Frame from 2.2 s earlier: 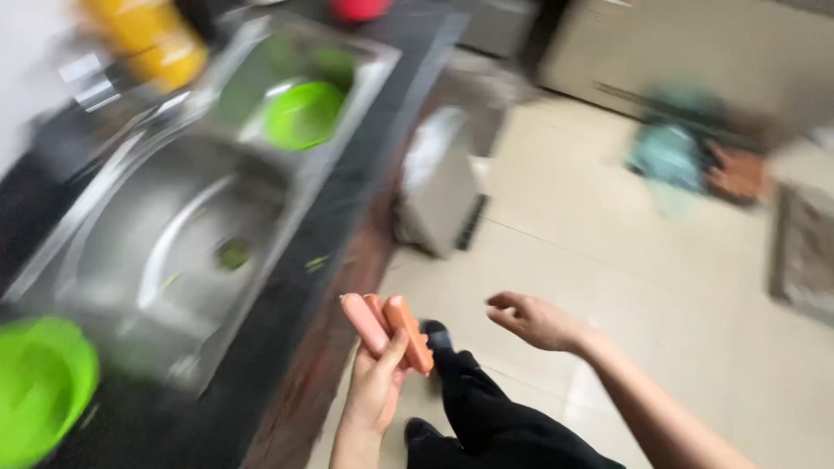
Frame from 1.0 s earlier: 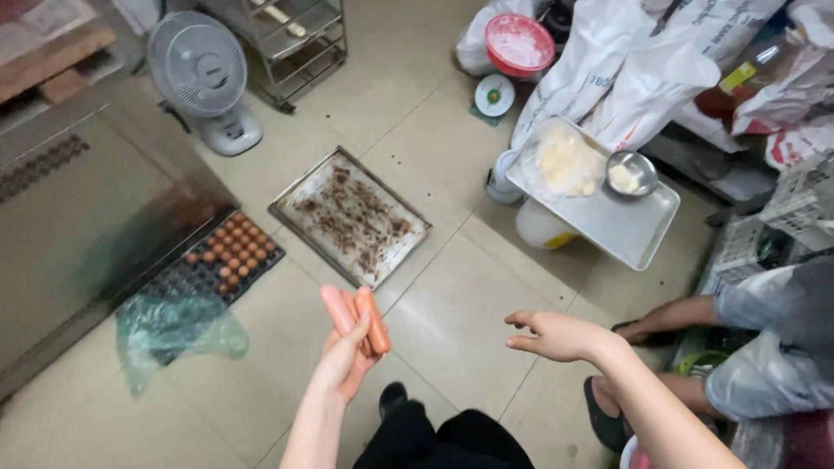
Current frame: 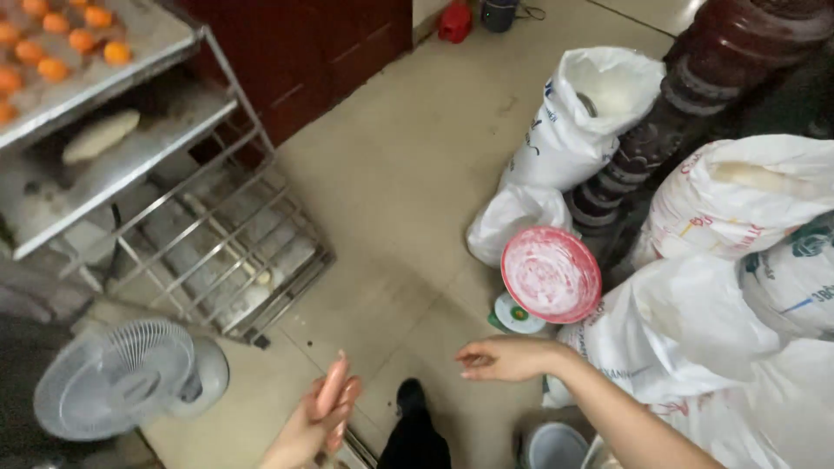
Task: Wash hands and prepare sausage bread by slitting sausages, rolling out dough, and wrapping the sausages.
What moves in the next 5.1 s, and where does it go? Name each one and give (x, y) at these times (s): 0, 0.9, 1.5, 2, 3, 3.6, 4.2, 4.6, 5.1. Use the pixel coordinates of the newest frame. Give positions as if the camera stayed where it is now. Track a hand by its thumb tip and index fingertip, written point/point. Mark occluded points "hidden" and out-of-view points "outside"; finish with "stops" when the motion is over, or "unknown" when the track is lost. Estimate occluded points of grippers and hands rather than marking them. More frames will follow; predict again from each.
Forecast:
pale pink sausage: (331, 387) outside outside outside hidden outside outside outside outside
orange-brown sausage: (345, 401) outside outside outside hidden outside outside outside outside
left hand: (349, 414)/(343, 378) outside outside outside unknown
right hand: (464, 377)/(456, 357) outside outside outside outside outside outside outside outside

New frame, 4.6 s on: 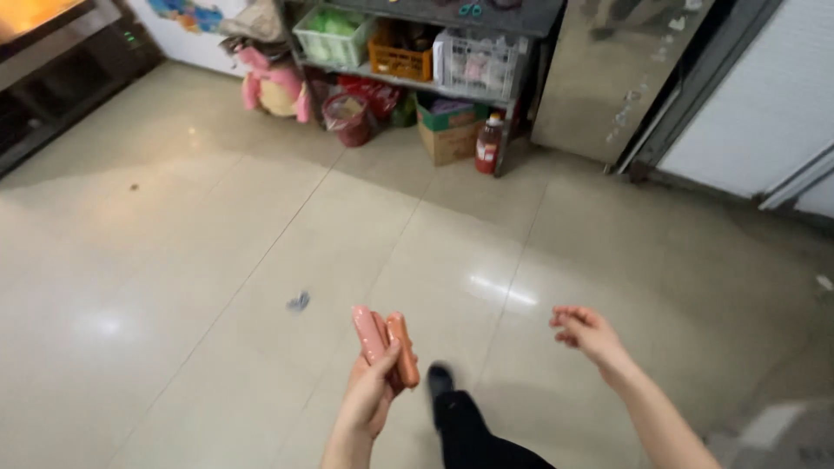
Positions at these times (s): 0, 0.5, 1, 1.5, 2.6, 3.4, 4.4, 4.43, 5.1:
pale pink sausage: (369, 336) (272, 171) (322, 25) outside outside outside stops
pinkish-brown sausage: (382, 331) (283, 180) hidden hidden hidden outside stops
orange-brown sausage: (403, 349) (299, 187) (337, 46) (355, 12) outside outside stops
left hand: (392, 347)/(393, 332) (293, 176)/(298, 179) (332, 36)/(339, 45) (354, 4)/(357, 14) outside outside (368, 11)/outside stops
right hand: (560, 318)/(550, 316) (400, 122)/(396, 126) (422, 51)/(422, 54) (418, 4)/(418, 9) outside (405, 18)/(406, 22) (400, 72)/(406, 71) (400, 74)/(406, 72) (391, 85)/(394, 91)

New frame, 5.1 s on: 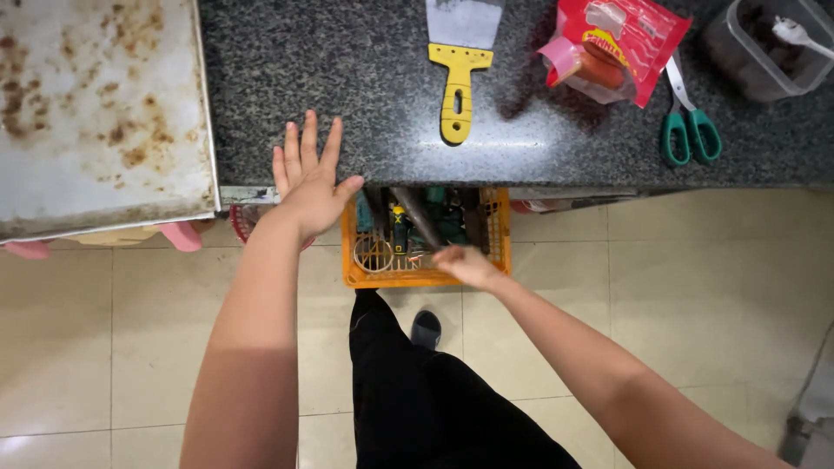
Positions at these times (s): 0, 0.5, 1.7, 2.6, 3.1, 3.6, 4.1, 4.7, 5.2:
pale pink sausage: outside outside outside outside (393, 56) (381, 48) (382, 40) (381, 39) (380, 30)
long thin knife: hidden hidden (582, 220) outside (471, 50) (413, 40) (410, 42) (412, 44) (415, 29)
left hand: (360, 182)/(338, 121) (358, 184)/(335, 123) (417, 152)/(405, 91) outside (394, 56)/(405, 66) (380, 58)/(360, 47) (376, 29)/outside (373, 33)/(349, 5) (376, 2)/(382, 21)
right hand: (442, 265)/(440, 260) (466, 242)/(472, 230) (573, 247)/(574, 215) (563, 97)/(561, 83) (500, 117)/(494, 85) (449, 109)/(442, 68) (452, 111)/(437, 62) (458, 113)/(441, 67) (468, 108)/(454, 65)

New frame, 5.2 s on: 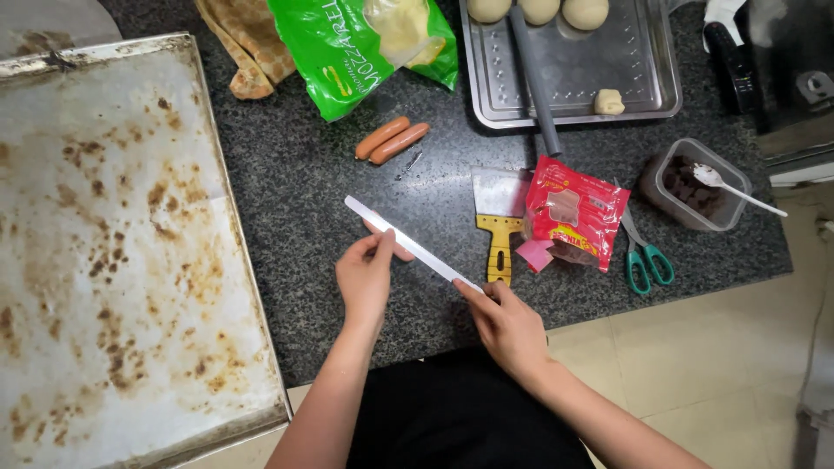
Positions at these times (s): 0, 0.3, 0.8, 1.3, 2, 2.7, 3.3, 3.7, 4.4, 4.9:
long thin knife: (422, 254) (411, 259) (383, 259) (400, 258) (428, 217) (415, 246) (419, 260) stops
left hand: (388, 234)/(393, 239) (373, 244)/(375, 245) (298, 264)/(304, 260) (292, 298)/(286, 285) (273, 76)/(262, 51) (281, 134)/(268, 116) (346, 219)/(359, 197) (349, 219)/(363, 199) stops
right hand: (474, 310)/(458, 282) (471, 313)/(453, 289) (456, 311)/(436, 290) (460, 305)/(445, 284) (469, 282)/(467, 257) (449, 298)/(451, 285) (446, 294)/(461, 292) (445, 295)/(461, 293) (444, 295)/(453, 292) (445, 299)/(451, 294)

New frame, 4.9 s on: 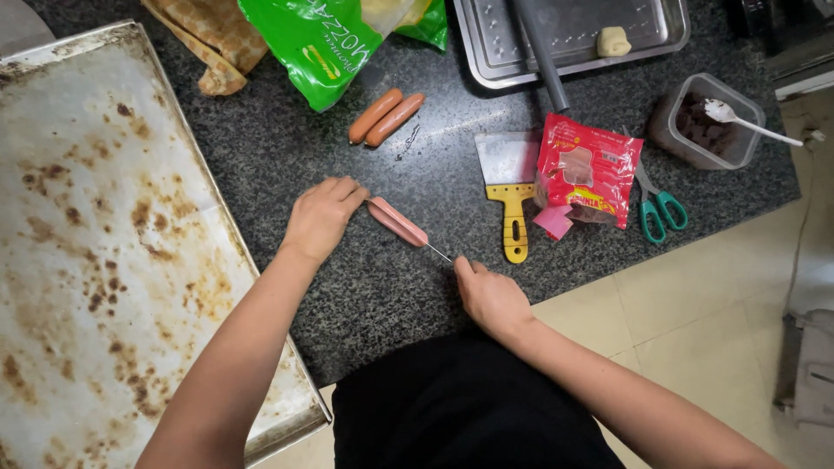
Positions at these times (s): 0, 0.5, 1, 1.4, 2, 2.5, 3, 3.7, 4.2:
long thin knife: (427, 245) (430, 241) (427, 243) (428, 242) (427, 242) (426, 240) (422, 236) (422, 233) (452, 224)
left hand: (350, 208)/(362, 194) (354, 204)/(364, 193) (354, 202)/(364, 191) (353, 202)/(364, 191) (353, 203)/(364, 189) (354, 200)/(365, 187) (359, 207)/(366, 184) (405, 224)/(393, 226) (410, 227)/(418, 220)
right hand: (461, 279)/(467, 273) (457, 272)/(472, 268) (462, 278)/(462, 269) (461, 278)/(460, 269) (461, 279)/(449, 254) (458, 275)/(447, 252) (456, 272)/(451, 256) (460, 271)/(459, 262) (486, 270)/(478, 262)

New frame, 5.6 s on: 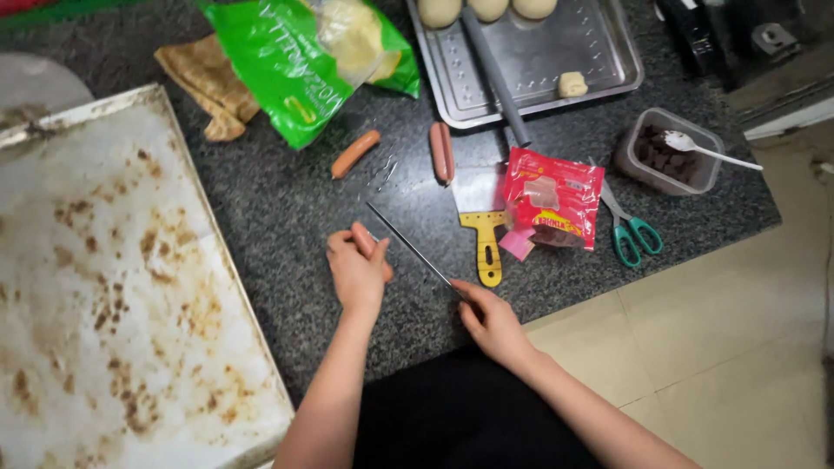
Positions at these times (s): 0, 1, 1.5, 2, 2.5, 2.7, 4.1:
pinkish-brown sausage: (371, 250) (386, 246) stops
left hand: (385, 244)/(350, 235) (393, 249)/(356, 229) (393, 251)/(358, 228) (394, 252)/(359, 228) (394, 251)/(360, 228) (393, 252)/(359, 229) (372, 239)/(372, 211)
right hand: (463, 304)/(457, 283) (460, 318)/(440, 284) (459, 319)/(438, 282) (458, 319)/(435, 281) (458, 322)/(431, 279) (458, 322)/(429, 278) (452, 317)/(429, 277)

